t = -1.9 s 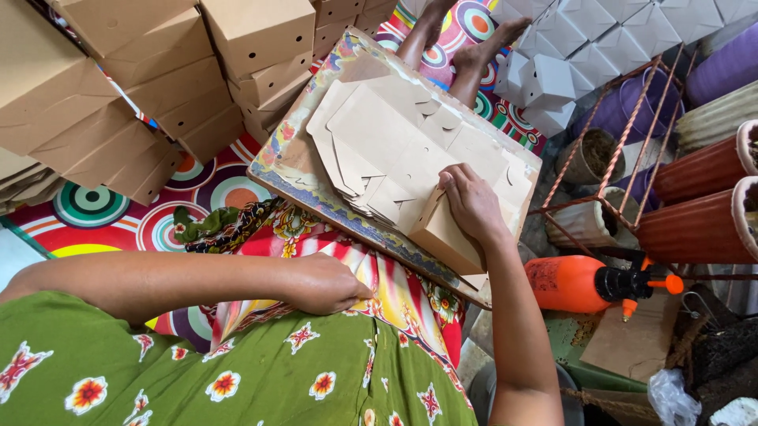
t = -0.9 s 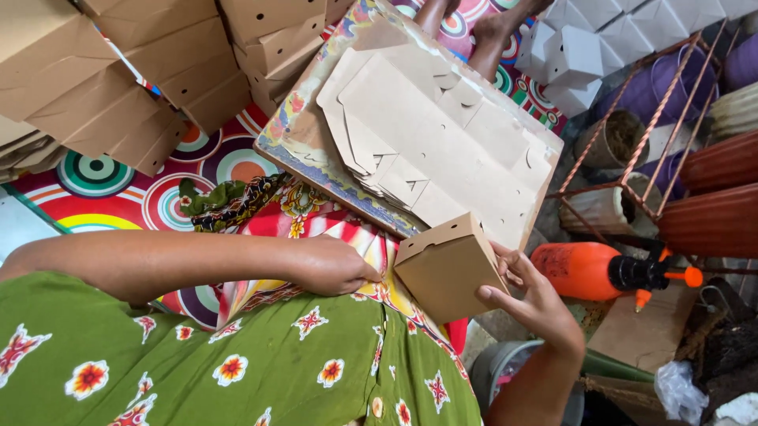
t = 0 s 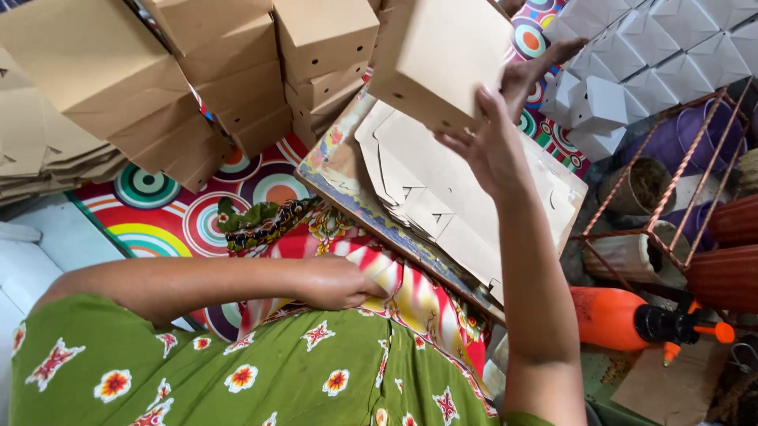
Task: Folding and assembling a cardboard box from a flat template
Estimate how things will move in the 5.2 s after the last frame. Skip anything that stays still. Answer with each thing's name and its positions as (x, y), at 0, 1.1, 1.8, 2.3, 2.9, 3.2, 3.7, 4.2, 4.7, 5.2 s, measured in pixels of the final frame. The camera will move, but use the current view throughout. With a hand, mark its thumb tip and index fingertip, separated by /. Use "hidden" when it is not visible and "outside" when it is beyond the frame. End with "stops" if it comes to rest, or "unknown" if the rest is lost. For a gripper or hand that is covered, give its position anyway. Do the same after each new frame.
brown cardboard box with holes: (441, 59) (335, 10) stops
brown foldable cardboard box template: (456, 183) (456, 183) (456, 183) (456, 183) (456, 183) (456, 183) (490, 201) (458, 203) (469, 211) (459, 218)
left hand: (367, 298)/(386, 298) (363, 300)/(383, 302) (371, 304)/(385, 304) (373, 304)/(385, 303) (379, 303)/(392, 302) (380, 304)/(394, 302) (382, 288)/(399, 282) (375, 271)/(391, 265) (399, 243)/(414, 221) (368, 244)/(393, 229)
right hand: (481, 93)/(466, 83) (504, 234)/(505, 212) unknown

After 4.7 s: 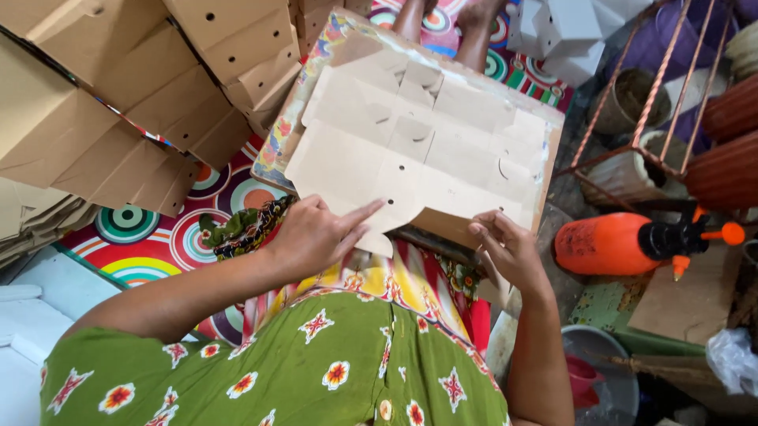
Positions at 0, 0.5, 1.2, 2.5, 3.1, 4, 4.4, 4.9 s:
brown foldable cardboard box template: (412, 178) (401, 187) (397, 179) (397, 179) (396, 165) (399, 158) (405, 163) (430, 213)
left hand: (366, 224)/(378, 198) (342, 232)/(364, 211) (376, 231)/(375, 229) (378, 220)/(378, 226) (386, 220)/(383, 225) (364, 207)/(373, 211) (357, 201)/(368, 205) (368, 182)/(402, 174)
right hand: (474, 225)/(471, 222) (466, 226)/(462, 219) (432, 246)/(422, 231) (446, 276)/(452, 272) (406, 235)/(409, 220) (522, 182)/(515, 164) (496, 197)/(484, 169) (454, 293)/(440, 281)

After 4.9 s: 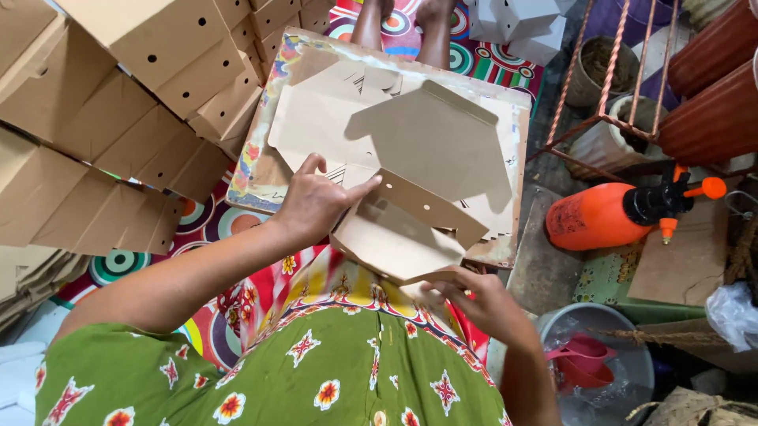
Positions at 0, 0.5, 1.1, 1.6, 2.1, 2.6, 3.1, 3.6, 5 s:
brown foldable cardboard box template: (409, 213) (401, 209) (372, 210) (379, 214) (409, 236) (418, 248) (410, 250) (414, 245) (408, 252)
left hand: (341, 192)/(372, 180) (349, 238)/(375, 206) (326, 229)/(328, 246) (336, 248)/(338, 262) (353, 261)/(363, 275) (348, 250)/(353, 249) (347, 255)/(357, 248) (341, 249)/(353, 240) (347, 260)/(353, 247)
right hand: (441, 288)/(426, 279) (394, 255)/(395, 252) (389, 288)/(361, 248) (421, 281)/(386, 257) (432, 267)/(429, 259) (490, 291)/(496, 264) (445, 279)/(472, 248) (436, 266)/(461, 228) (441, 260)/(442, 237)

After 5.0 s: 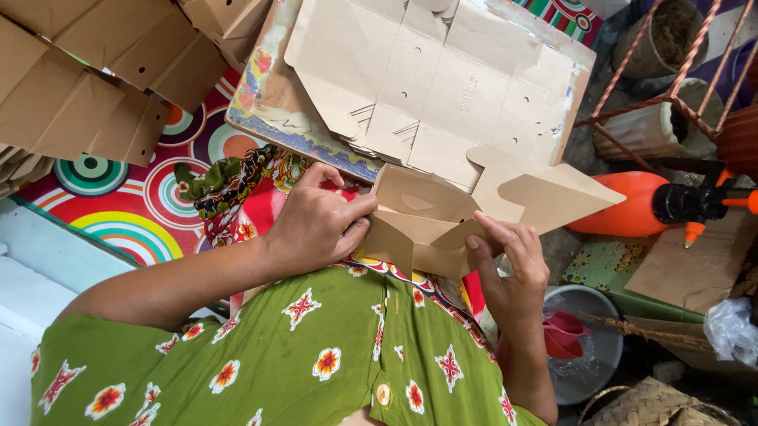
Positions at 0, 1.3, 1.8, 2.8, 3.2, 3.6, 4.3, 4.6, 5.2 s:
left hand: (364, 219)/(375, 206) (368, 226)/(365, 225) (359, 225)/(361, 224) (359, 234)/(364, 236) (362, 234)/(367, 234) (368, 232)/(371, 228) (369, 235)/(371, 232) (368, 235)/(373, 231) (368, 233)/(375, 225)
right hand: (470, 237)/(479, 214) (460, 282)/(474, 243) (455, 273)/(474, 239) (458, 276)/(461, 258) (461, 294)/(456, 283) (459, 261)/(469, 249) (442, 265)/(451, 248) (434, 267)/(442, 254) (429, 267)/(435, 231)

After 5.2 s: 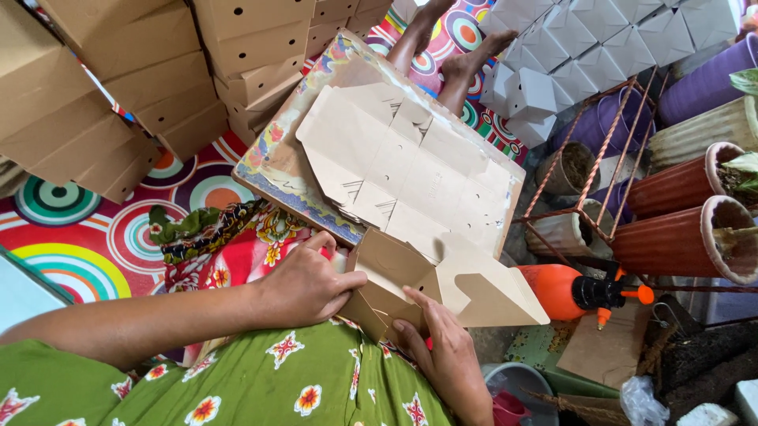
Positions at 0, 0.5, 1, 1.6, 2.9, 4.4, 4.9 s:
brown foldable cardboard box template: (405, 286) (398, 288) (395, 286) (401, 277) (398, 274) (399, 278) (391, 274)
left hand: (347, 292)/(355, 285) (341, 282)/(346, 273) (328, 278)/(333, 275) (334, 276)/(338, 273) (339, 281)/(342, 277) (338, 290)/(340, 285) (337, 290)/(342, 283)
right hand: (401, 327)/(407, 295) (408, 319)/(407, 291) (394, 325)/(406, 294) (390, 303)/(388, 301) (385, 311)/(389, 311) (388, 326)/(380, 299) (378, 319)/(381, 314)

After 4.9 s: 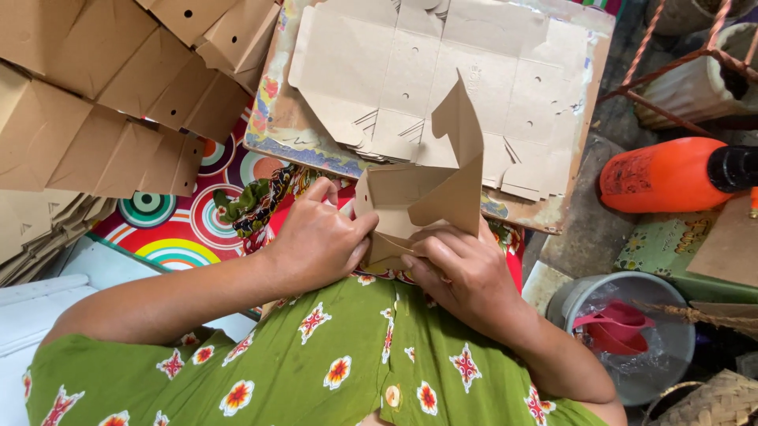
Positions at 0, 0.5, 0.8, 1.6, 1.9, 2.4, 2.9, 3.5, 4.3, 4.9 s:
brown foldable cardboard box template: (417, 207) (431, 202) (432, 202) (414, 211) (409, 206) (421, 214) (437, 214) (436, 212) (483, 103) (459, 121)
left hand: (364, 236)/(366, 228) (368, 240)/(364, 231) (368, 239)/(362, 234) (371, 240)/(373, 233) (376, 244)/(370, 238) (371, 246)/(366, 244) (384, 251)/(379, 246) (384, 259)/(374, 252) (389, 266)/(420, 234) (381, 247)/(407, 204)
right hand: (407, 260)/(411, 254) (425, 263)/(414, 227) (441, 307)/(419, 271) (422, 255)/(407, 228) (435, 256)/(377, 239) (408, 145)/(395, 112) (465, 176)/(459, 131) (453, 177)/(430, 134) (522, 80)/(510, 52) (498, 88)/(508, 50)

